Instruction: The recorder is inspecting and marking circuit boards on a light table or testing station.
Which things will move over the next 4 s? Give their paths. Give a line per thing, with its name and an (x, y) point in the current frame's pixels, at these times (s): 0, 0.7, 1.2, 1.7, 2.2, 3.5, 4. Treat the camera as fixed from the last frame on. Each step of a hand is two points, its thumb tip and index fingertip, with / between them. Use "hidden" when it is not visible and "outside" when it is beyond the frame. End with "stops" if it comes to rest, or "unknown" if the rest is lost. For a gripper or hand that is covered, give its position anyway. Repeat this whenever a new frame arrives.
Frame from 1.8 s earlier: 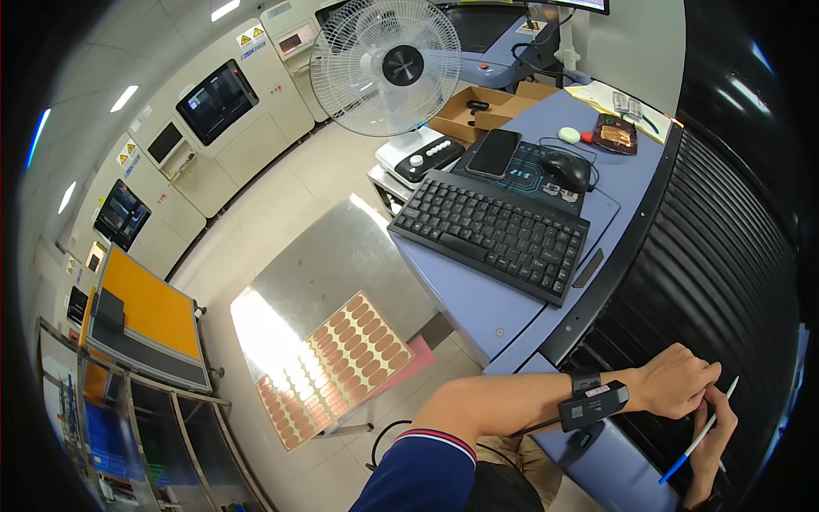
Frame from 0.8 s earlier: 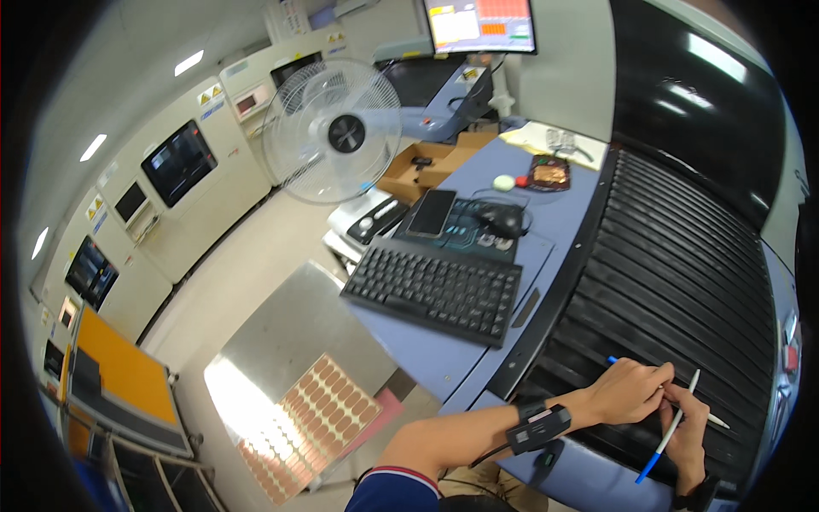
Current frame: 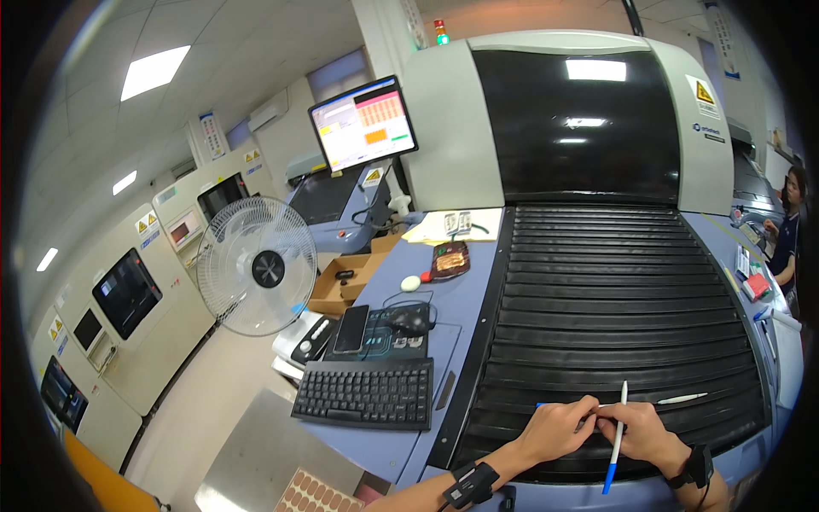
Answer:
white marker with blue cap: (618, 438) (606, 440) (611, 438) (611, 442) (612, 438) (657, 377) (674, 363)
circuit board with copper ovals: hidden hidden hidden hidden hidden (589, 224) (586, 322)
left hand: (595, 417)/(593, 408) (584, 421)/(584, 411) (589, 421)/(589, 411) (590, 423)/(591, 414) (587, 415)/(585, 406) (526, 350)/(520, 350) (527, 364)/(510, 336)
right hand: (599, 424)/(598, 412) (592, 428)/(591, 417) (594, 427)/(595, 418) (596, 429)/(597, 420) (593, 427)/(595, 414) (652, 366)/(652, 345) (668, 350)/(667, 332)

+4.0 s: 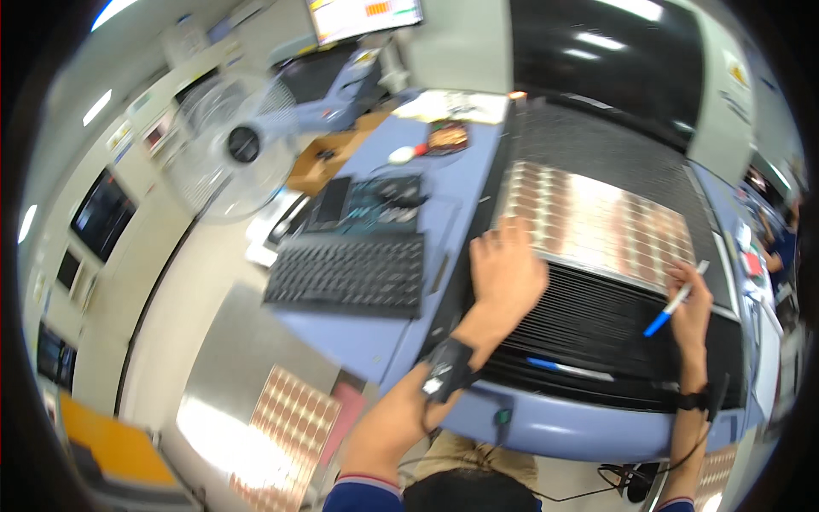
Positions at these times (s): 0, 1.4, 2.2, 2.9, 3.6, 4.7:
white marker with blue cap: (677, 300) (629, 436) (662, 432) (676, 435) (696, 491) hidden
circuit board with copper ovals: (599, 225) (490, 357) (428, 372) (282, 449) hidden hidden
left hand: (530, 257)/(515, 221) (401, 433)/(402, 391) (312, 450)/(297, 390) (294, 480)/(300, 475) (333, 411)/(336, 415) (358, 302)/(367, 305)
right hand: (673, 284)/(674, 264) (596, 424)/(594, 419) (630, 421)/(632, 419) (659, 421)/(653, 421) (717, 447)/(718, 434) unknown

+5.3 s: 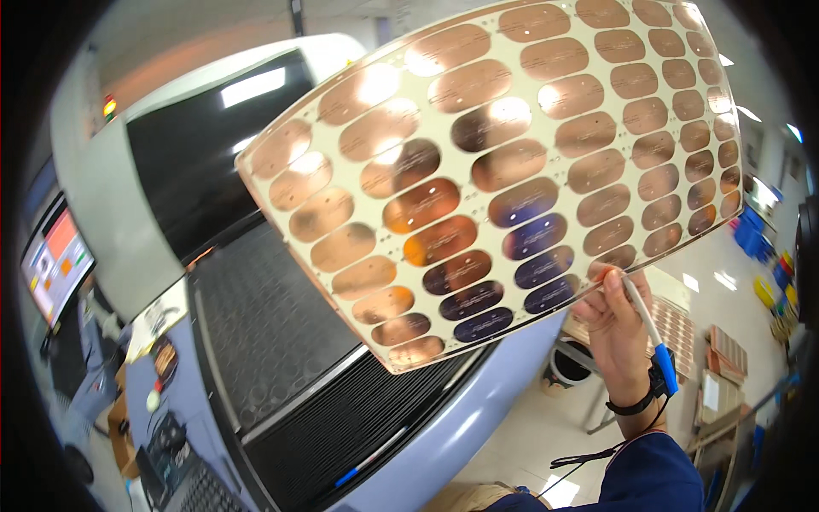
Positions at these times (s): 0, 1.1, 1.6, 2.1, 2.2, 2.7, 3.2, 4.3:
white marker with blue cap: (653, 333) (504, 387) (532, 354) (425, 287) (349, 283) (368, 380) (365, 389) (382, 400)
circuit board with copper ovals: (512, 166) (388, 232) (383, 310) (309, 319) (296, 297) (306, 330) (308, 327) (259, 300)
left hand: outside outside outside outside outside outside outside (328, 391)/(324, 386)
right hand: (607, 265)/(602, 270) (439, 361)/(439, 365) (495, 349)/(482, 346) (370, 295)/(354, 281) (323, 288)/(323, 264) (349, 385)/(340, 358) (349, 399)/(339, 369) (367, 409)/(335, 385)

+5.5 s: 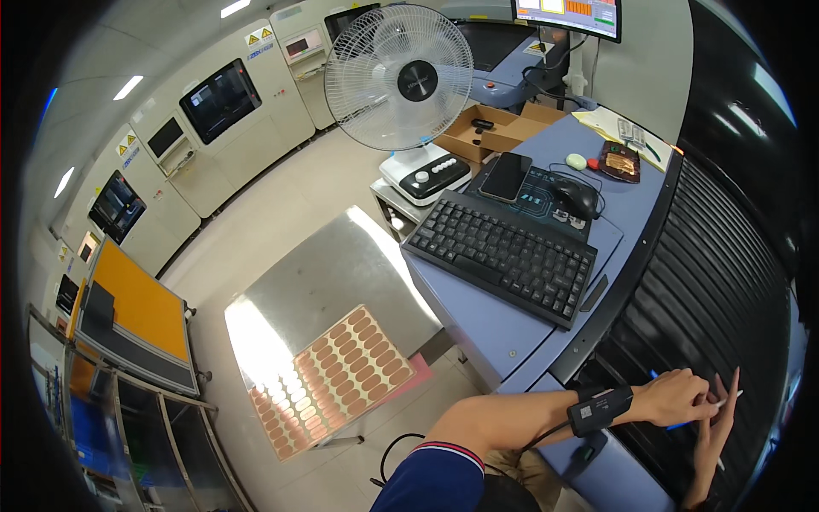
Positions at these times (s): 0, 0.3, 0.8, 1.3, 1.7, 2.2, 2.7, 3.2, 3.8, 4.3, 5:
white marker with blue cap: (706, 408) (722, 377) (696, 318) (693, 302) (688, 316) (694, 338) (710, 375) (711, 393) (703, 395) (700, 395) (729, 393)
left hand: (701, 407)/(693, 404) (712, 382)/(698, 389) (684, 317)/(675, 328) (680, 299)/(672, 313) (675, 312)/(665, 325) (679, 339)/(667, 345) (688, 385)/(678, 386) (685, 399)/(676, 399) (676, 367)/(672, 361) (672, 391)/(669, 382) (663, 294)/(655, 292)
right hand: (707, 402)/(737, 369) (729, 402)/(759, 365) outside outside outside outside (699, 406)/(734, 359) (702, 388)/(715, 375) (701, 386)/(707, 379) (701, 385)/(704, 378) (728, 380)/(737, 372)

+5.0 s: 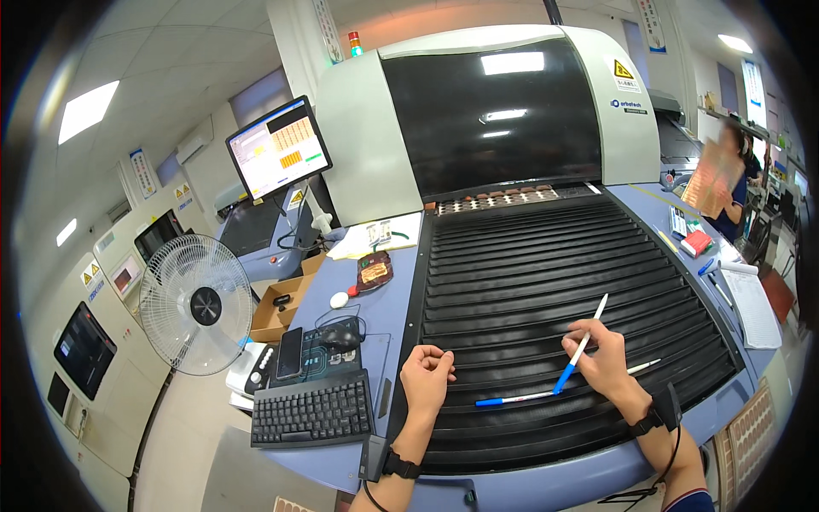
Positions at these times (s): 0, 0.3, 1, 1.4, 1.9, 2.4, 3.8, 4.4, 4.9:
white marker with blue cap: (581, 346) (607, 321) (595, 341) (673, 248) (597, 368) (593, 370) (582, 377) (583, 371) (575, 376)
circuit board with copper ovals: (499, 200) (499, 200) (478, 347) (570, 185) (522, 322) (537, 317) stops
left hand: (449, 351)/(443, 354) (442, 348)/(436, 350) (459, 339)/(440, 333) (449, 321)/(433, 305) (508, 380)/(486, 357) (485, 386)/(454, 363) (385, 301)/(373, 299) (374, 370)/(363, 350) (309, 453)/(302, 444)
right hand: (568, 342)/(572, 327) (599, 322)/(599, 303) (581, 336)/(575, 317) (642, 229)/(642, 219) (571, 363)/(560, 352) (575, 371)/(580, 353) (565, 375)/(566, 351) (564, 377)/(565, 353) (561, 376)/(558, 356)

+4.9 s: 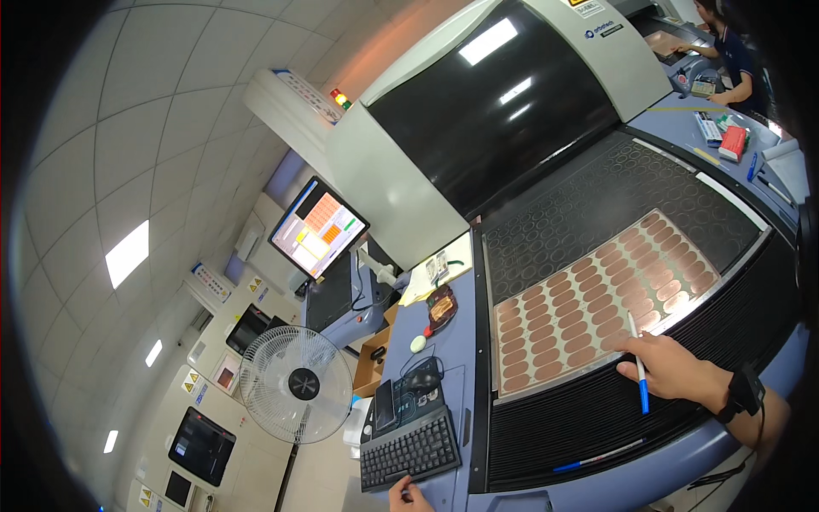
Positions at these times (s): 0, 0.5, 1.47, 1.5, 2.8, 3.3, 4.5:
dark red snack packet: (442, 307) (442, 307) (442, 307) (442, 307) (448, 295) (582, 388) (603, 381)
left hand: (412, 485)/(406, 478) (413, 487)/(410, 477) (410, 481)/(403, 470) (408, 479)/(401, 469) (445, 303)/(443, 296) (536, 394)/(524, 375) (556, 391)/(557, 388)
right hand: (622, 369)/(618, 347) (617, 375)/(616, 356) (615, 381)/(615, 364) (615, 379)/(614, 363) (622, 379)/(623, 352) (604, 388)/(596, 383) (615, 385)/(626, 378)

